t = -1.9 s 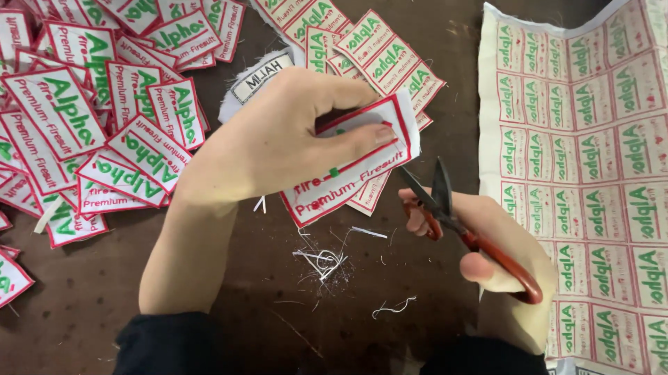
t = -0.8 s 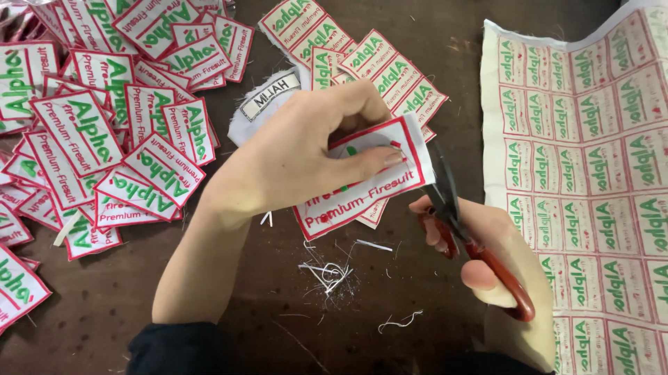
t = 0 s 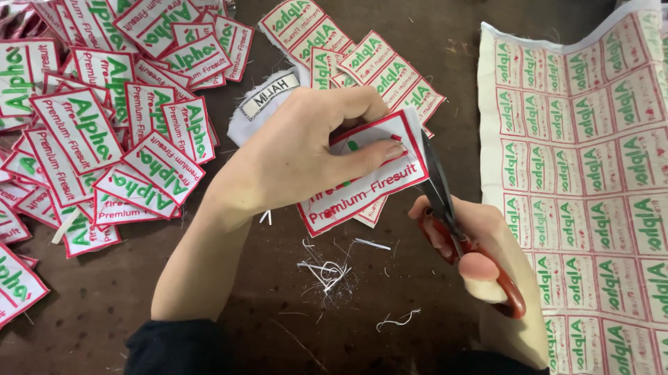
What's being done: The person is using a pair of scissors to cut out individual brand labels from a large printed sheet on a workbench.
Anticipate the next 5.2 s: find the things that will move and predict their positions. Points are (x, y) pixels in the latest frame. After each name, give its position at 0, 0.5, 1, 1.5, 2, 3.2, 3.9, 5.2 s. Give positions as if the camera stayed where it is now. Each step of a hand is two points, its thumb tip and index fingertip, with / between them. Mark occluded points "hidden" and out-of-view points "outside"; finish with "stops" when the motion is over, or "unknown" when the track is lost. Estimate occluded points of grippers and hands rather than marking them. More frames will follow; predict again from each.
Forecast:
red-handled scissors: (449, 221) (450, 222) (453, 227) (448, 225) (444, 223) (442, 218) (450, 227) (481, 219)
red-bordered Alpha Premium Firesuit label: (362, 173) (363, 174) (364, 173) (362, 173) (361, 180) (371, 208) (373, 213) (427, 165)
left hand: (398, 144)/(360, 147) (397, 147)/(361, 144) (398, 147)/(364, 148) (398, 148)/(354, 147) (397, 151)/(349, 151) (411, 177)/(380, 185) (417, 183)/(374, 194) (461, 174)/(461, 158)
right hand: (488, 264)/(413, 229) (489, 270)/(407, 223) (484, 270)/(410, 218) (478, 268)/(415, 230) (465, 266)/(413, 224) (462, 269)/(434, 237) (473, 273)/(441, 236) (498, 265)/(435, 227)

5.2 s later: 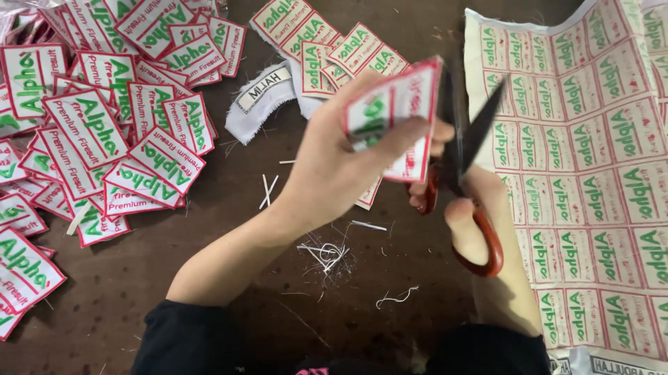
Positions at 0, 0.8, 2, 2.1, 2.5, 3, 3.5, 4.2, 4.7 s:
red-handled scissors: (455, 177) (435, 179) (439, 171) (440, 170) (439, 172) (440, 172) (448, 166) (465, 170) (462, 174)
red-bordered Alpha Premium Firesuit label: (395, 121) (380, 99) (395, 98) (396, 99) (396, 95) (396, 91) (386, 83) (380, 98) (336, 146)
left hand: (424, 127)/(424, 112) (403, 93)/(404, 91) (418, 131)/(412, 138) (415, 138)/(395, 148) (422, 135)/(409, 153) (400, 133)/(399, 145) (398, 96)/(439, 81) (367, 95)/(333, 128) (334, 140)/(278, 139)
right hand: (465, 210)/(419, 193) (445, 217)/(417, 200) (468, 216)/(401, 186) (468, 216)/(423, 204) (459, 218)/(421, 208) (460, 215)/(419, 206) (465, 204)/(406, 156) (464, 200)/(433, 144) (443, 191)/(432, 147)

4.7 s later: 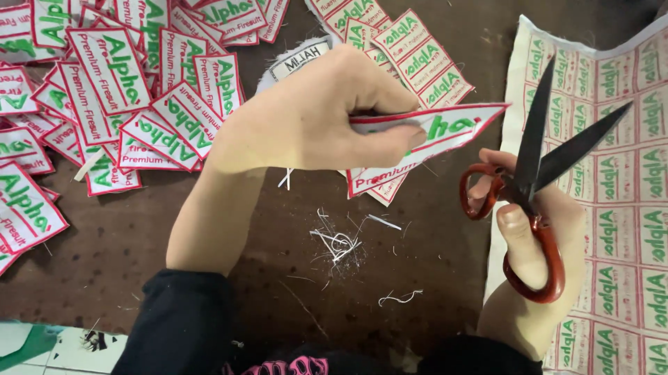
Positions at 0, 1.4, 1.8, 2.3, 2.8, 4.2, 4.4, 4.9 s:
red-handled scissors: (523, 192) (521, 199) (548, 199) (559, 195) (564, 199) (498, 188) stops
red-bordered Alpha Premium Firesuit label: (409, 141) (431, 187) (461, 181) (475, 166) (466, 204) (481, 70) stops
left hand: (403, 133)/(349, 122) (441, 185)/(377, 154) (458, 114)/(385, 133) (451, 147)/(437, 150) (442, 225)/(448, 220) (499, 112)/(490, 122) (501, 111)/(497, 117) (501, 111)/(490, 131)
right hand: (506, 207)/(486, 156) (492, 218)/(467, 182) (504, 204)/(518, 167) (514, 194)/(530, 163) (522, 193)/(521, 165) (523, 228)/(447, 175) (523, 228)/(446, 179) (543, 241)/(448, 186)

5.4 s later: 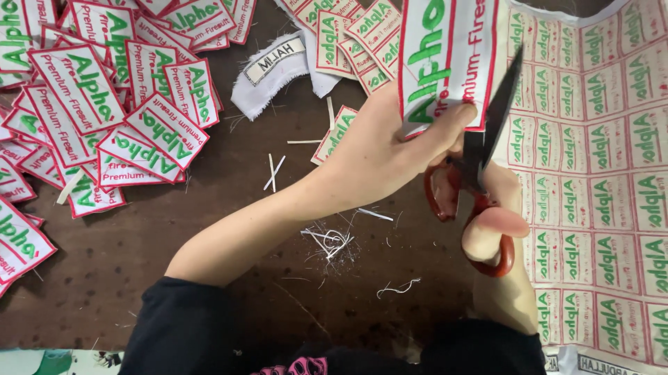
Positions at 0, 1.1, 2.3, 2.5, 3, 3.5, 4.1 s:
red-bordered Alpha Premium Firesuit label: (447, 63) (442, 58) (439, 60) (438, 62) (448, 74) (445, 73) (452, 85)
left hand: (468, 110)/(450, 131) (461, 105)/(451, 116) (468, 102)/(450, 125) (466, 108)/(451, 128) (475, 115)/(451, 135) (471, 110)/(460, 129) (479, 124)/(470, 137)
right hand: (516, 228)/(429, 156) (491, 217)/(426, 197) (512, 220)/(425, 170) (507, 225)/(428, 173) (516, 225)/(449, 206) (521, 239)/(446, 207) (516, 234)/(443, 197)

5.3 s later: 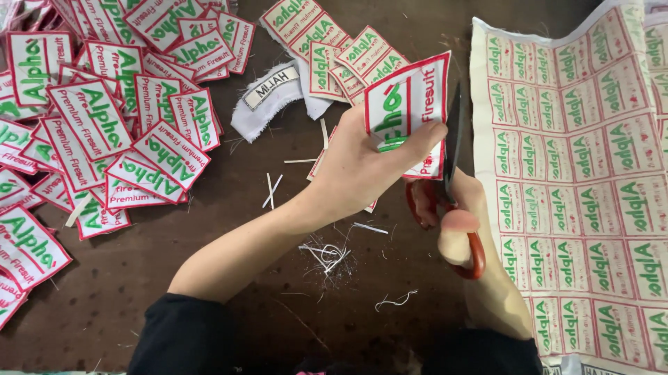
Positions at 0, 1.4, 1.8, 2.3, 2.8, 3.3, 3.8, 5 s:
red-handled scissors: (447, 187) (447, 191) (452, 194) (455, 195) (459, 195) (454, 193) (453, 194) (464, 186)
red-bordered Alpha Premium Firesuit label: (409, 119) (411, 125) (413, 136) (416, 142) (425, 156) (419, 149) (418, 152) (421, 168)
left hand: (439, 125)/(416, 149) (441, 124)/(422, 140) (443, 127)/(409, 157) (443, 132)/(400, 161) (451, 148)/(415, 167) (446, 141)/(421, 159) (452, 149)/(427, 144) (453, 151)/(434, 158)
right hand: (470, 222)/(413, 195) (463, 227)/(414, 190) (468, 246)/(421, 216) (474, 237)/(437, 225) (464, 248)/(415, 201) (468, 250)/(417, 205) (472, 240)/(437, 227) (487, 246)/(427, 231)

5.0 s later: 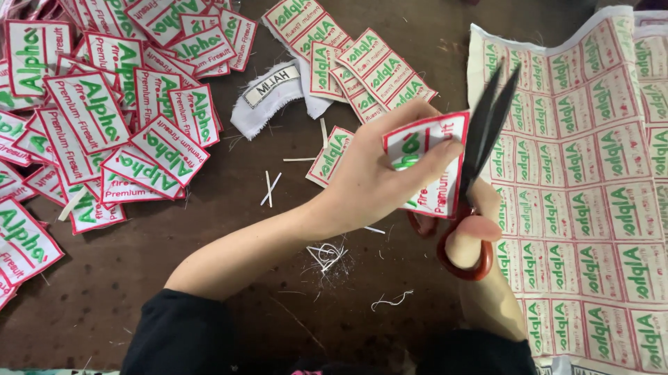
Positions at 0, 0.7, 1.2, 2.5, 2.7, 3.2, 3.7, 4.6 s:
red-handled scissors: (467, 182) (499, 185) (524, 188) (470, 265) (464, 271) (439, 269) (449, 274) (472, 278)
red-bordered Alpha Premium Firesuit label: (427, 164) (442, 150) (442, 145) (384, 246) (390, 253) (392, 272) (393, 254) (402, 253)
left hand: (458, 146)/(439, 153) (469, 158)/(494, 158) (472, 160)/(492, 165) (399, 225)/(416, 225) (415, 227)/(416, 239) (415, 246)/(404, 268) (406, 223)/(413, 228) (425, 257)/(438, 257)
right hand: (491, 239)/(428, 228) (457, 184)/(462, 148) (480, 186)/(490, 150) (431, 302)/(471, 224) (420, 308)/(466, 230) (396, 309)/(442, 244) (418, 308)/(444, 236) (425, 298)/(484, 235)

